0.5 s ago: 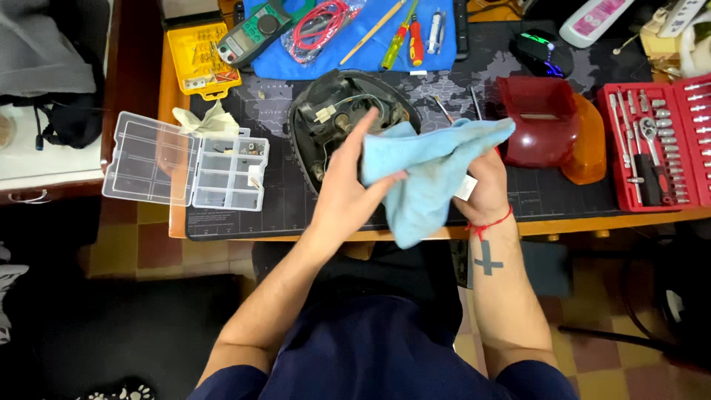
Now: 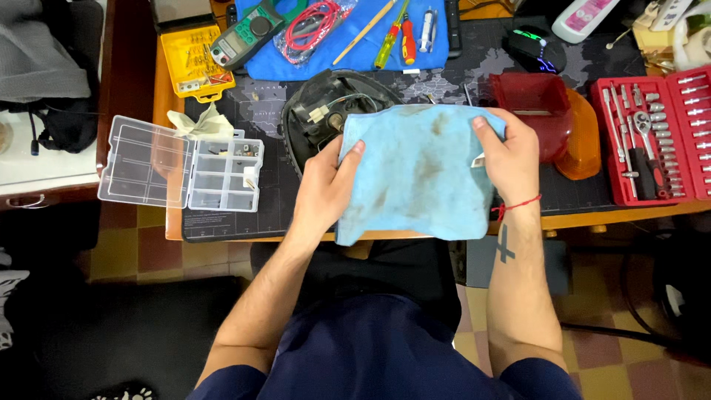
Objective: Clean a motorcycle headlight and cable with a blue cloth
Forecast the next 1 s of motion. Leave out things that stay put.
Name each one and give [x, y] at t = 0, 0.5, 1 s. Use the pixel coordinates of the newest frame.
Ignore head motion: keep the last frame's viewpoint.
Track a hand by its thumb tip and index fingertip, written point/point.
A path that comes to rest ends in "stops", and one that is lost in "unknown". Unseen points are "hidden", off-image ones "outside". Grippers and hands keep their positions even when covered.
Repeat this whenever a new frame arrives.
light blue cloth: [417, 173] [412, 174] [401, 179]
left hand: [354, 145]/[359, 132] [357, 147]/[358, 132] [374, 124]/[385, 105]
right hand: [478, 124]/[477, 113] [451, 154]/[471, 127] [411, 146]/[408, 131]

